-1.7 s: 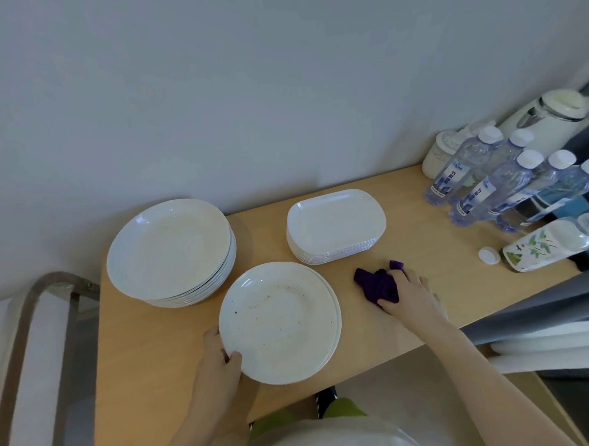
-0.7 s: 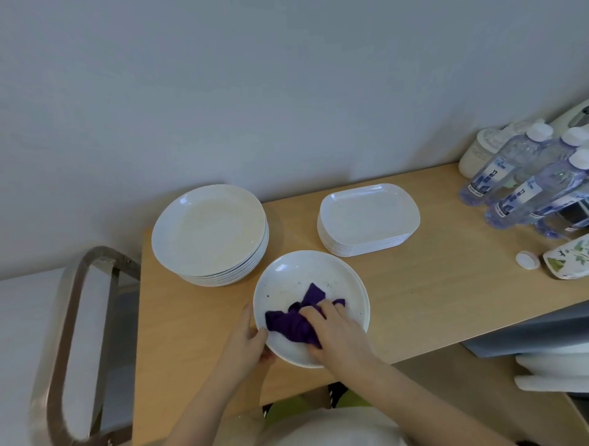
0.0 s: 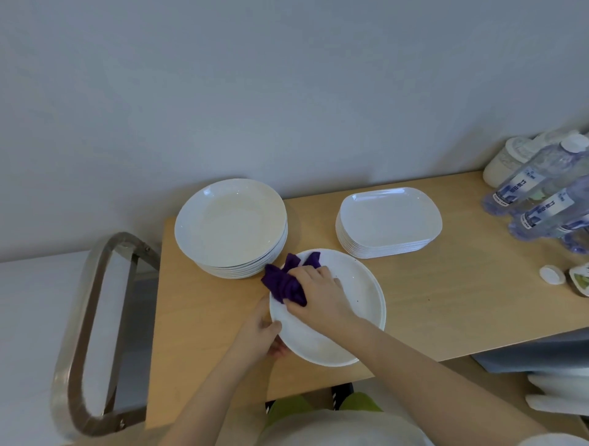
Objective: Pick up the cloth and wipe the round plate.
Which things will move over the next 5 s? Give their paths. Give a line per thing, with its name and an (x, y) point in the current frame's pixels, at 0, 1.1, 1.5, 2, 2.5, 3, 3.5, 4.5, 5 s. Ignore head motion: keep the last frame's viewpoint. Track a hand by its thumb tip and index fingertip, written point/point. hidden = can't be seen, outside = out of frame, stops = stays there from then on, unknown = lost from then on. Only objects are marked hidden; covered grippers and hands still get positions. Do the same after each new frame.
purple cloth: (288, 280) (300, 281) (318, 317) (342, 295) (290, 276) (325, 262) (329, 257) (298, 290) (305, 308)
left hand: (279, 320)/(282, 292) (280, 320)/(282, 294) (284, 322)/(283, 292) (279, 327)/(283, 292) (277, 317)/(282, 296) (275, 327)/(286, 292) (276, 328)/(275, 292) (284, 324)/(280, 296) (267, 301)/(275, 306)
right hand: (287, 300)/(287, 276) (279, 293)/(287, 285) (304, 350)/(297, 333) (347, 325)/(340, 306) (283, 301)/(280, 276) (319, 274)/(323, 254) (316, 269)/(326, 250) (284, 318)/(280, 302) (286, 332)/(277, 315)

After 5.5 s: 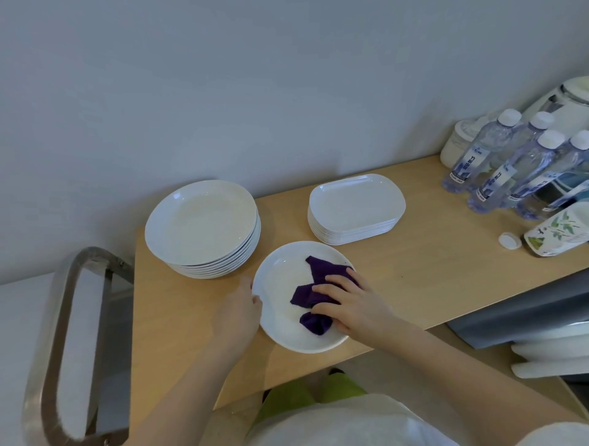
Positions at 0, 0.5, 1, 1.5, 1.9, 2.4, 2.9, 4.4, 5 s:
purple cloth: (322, 291) (275, 264) (316, 263) (288, 279) (316, 265) (282, 313) (329, 284) (305, 294) (318, 275)
left hand: (253, 296)/(254, 286) (251, 297)/(255, 284) (251, 296)/(254, 291) (255, 296)/(255, 292) (251, 295)/(254, 291) (257, 293)/(255, 289) (253, 293)/(259, 273) (260, 305)/(258, 277) (260, 308)/(260, 277)
right hand: (329, 323)/(315, 314) (275, 275)/(272, 256) (316, 275)/(324, 259) (279, 298)/(272, 279) (314, 272)/(323, 258) (276, 308)/(281, 296) (345, 308)/(339, 294) (312, 328)/(310, 322) (329, 286)/(325, 265)

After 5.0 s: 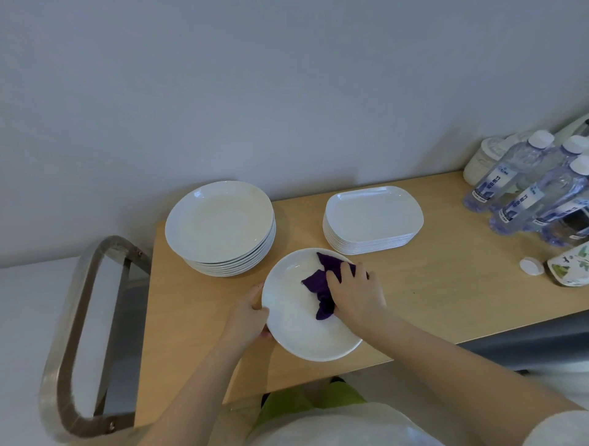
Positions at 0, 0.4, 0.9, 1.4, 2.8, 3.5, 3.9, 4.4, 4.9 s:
purple cloth: (329, 283) (304, 275) (308, 272) (336, 319) (417, 286) stops
round white plate: (220, 222) (220, 222) (220, 222) (220, 222) (220, 222) (219, 222) (224, 211) (274, 245) (313, 305)
left hand: (268, 311)/(271, 280) (267, 313)/(274, 281) (267, 312)/(275, 282) (269, 311)/(267, 281) (138, 236)/(158, 246) (174, 246)/(167, 230) (178, 233)/(168, 214) (239, 270)/(215, 241) (274, 318)/(257, 292)
right hand: (338, 296)/(336, 274) (304, 287)/(307, 260) (315, 283)/(313, 263) (342, 318)/(344, 307) (297, 223)/(296, 232) (269, 223)/(269, 221) (280, 216)/(279, 220) (333, 251)/(324, 239) (369, 300)/(366, 289)

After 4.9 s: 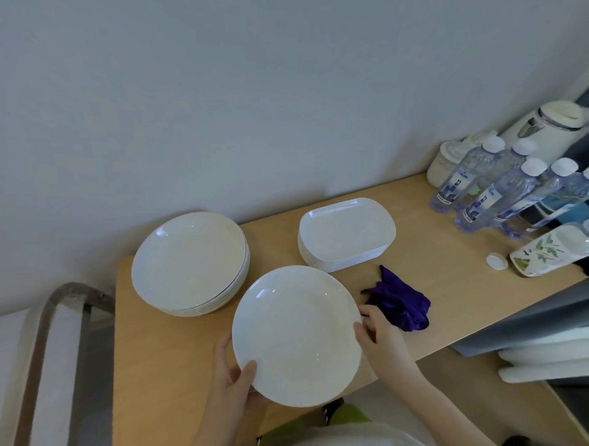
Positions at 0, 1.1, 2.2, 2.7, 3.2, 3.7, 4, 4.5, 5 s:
purple cloth: (399, 301) (403, 296) (268, 351) (300, 305) (252, 329) (294, 289) (283, 286) (251, 325) (263, 326)
left hand: (258, 356)/(237, 330) (254, 350)/(248, 317) (248, 341)/(248, 315) (248, 339)/(252, 314) (244, 346)/(250, 319) (250, 340)/(251, 312) (250, 339)/(249, 312) (250, 344)/(243, 327) (247, 337)/(239, 323)
right hand: (353, 321)/(349, 309) (371, 299)/(372, 296) (273, 359)/(268, 329) (314, 315)/(305, 287) (259, 336)/(247, 309) (305, 297)/(302, 268) (291, 296)/(294, 265) (262, 323)/(242, 297) (277, 328)/(264, 302)

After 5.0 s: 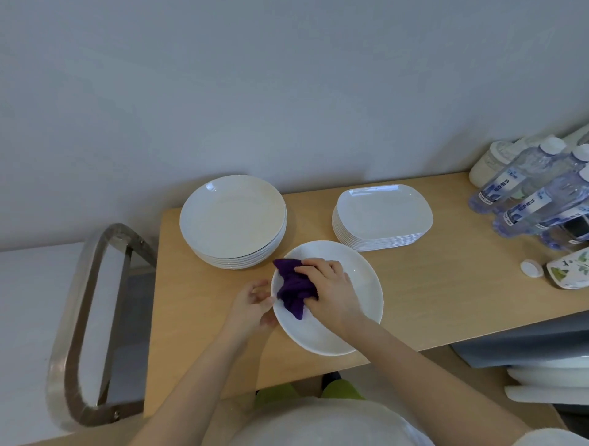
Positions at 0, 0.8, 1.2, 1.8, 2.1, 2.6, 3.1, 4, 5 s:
purple cloth: (294, 287) (296, 317) (341, 283) (285, 276) (321, 259) (314, 255) (287, 293) (313, 265) (336, 281)
left hand: (277, 295)/(271, 282) (278, 275)/(279, 265) (274, 285)/(282, 265) (277, 286)/(288, 268) (275, 284)/(280, 265) (275, 284)/(281, 263) (275, 286)/(285, 269) (277, 282)/(284, 266) (278, 290)/(275, 271)
right hand: (306, 292)/(297, 267) (301, 331)/(296, 301) (349, 292)/(351, 267) (292, 287)/(288, 259) (328, 268)/(332, 246) (317, 262)/(331, 252) (290, 304)/(299, 283) (322, 275)/(320, 250) (343, 292)/(344, 268)

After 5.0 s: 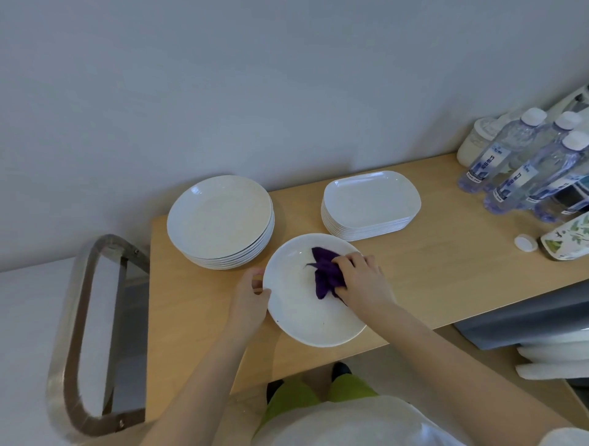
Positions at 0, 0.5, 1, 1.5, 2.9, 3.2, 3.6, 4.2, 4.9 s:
purple cloth: (328, 272) (274, 289) (303, 313) (356, 244) (336, 288) (312, 268) (285, 315) (354, 265) (397, 267)
left hand: (270, 287)/(266, 267) (252, 280)/(268, 285) (267, 287)/(269, 277) (265, 287)/(266, 281) (265, 288)/(276, 261) (264, 288)/(279, 259) (264, 286)/(275, 263) (264, 287)/(274, 264) (213, 257)/(229, 277)
right hand: (335, 283)/(335, 259) (273, 303)/(275, 278) (308, 328)/(305, 303) (357, 260)/(364, 241) (351, 318)/(344, 293) (308, 279)/(313, 256) (284, 330)/(278, 304) (361, 284)/(356, 267) (399, 273)/(400, 255)

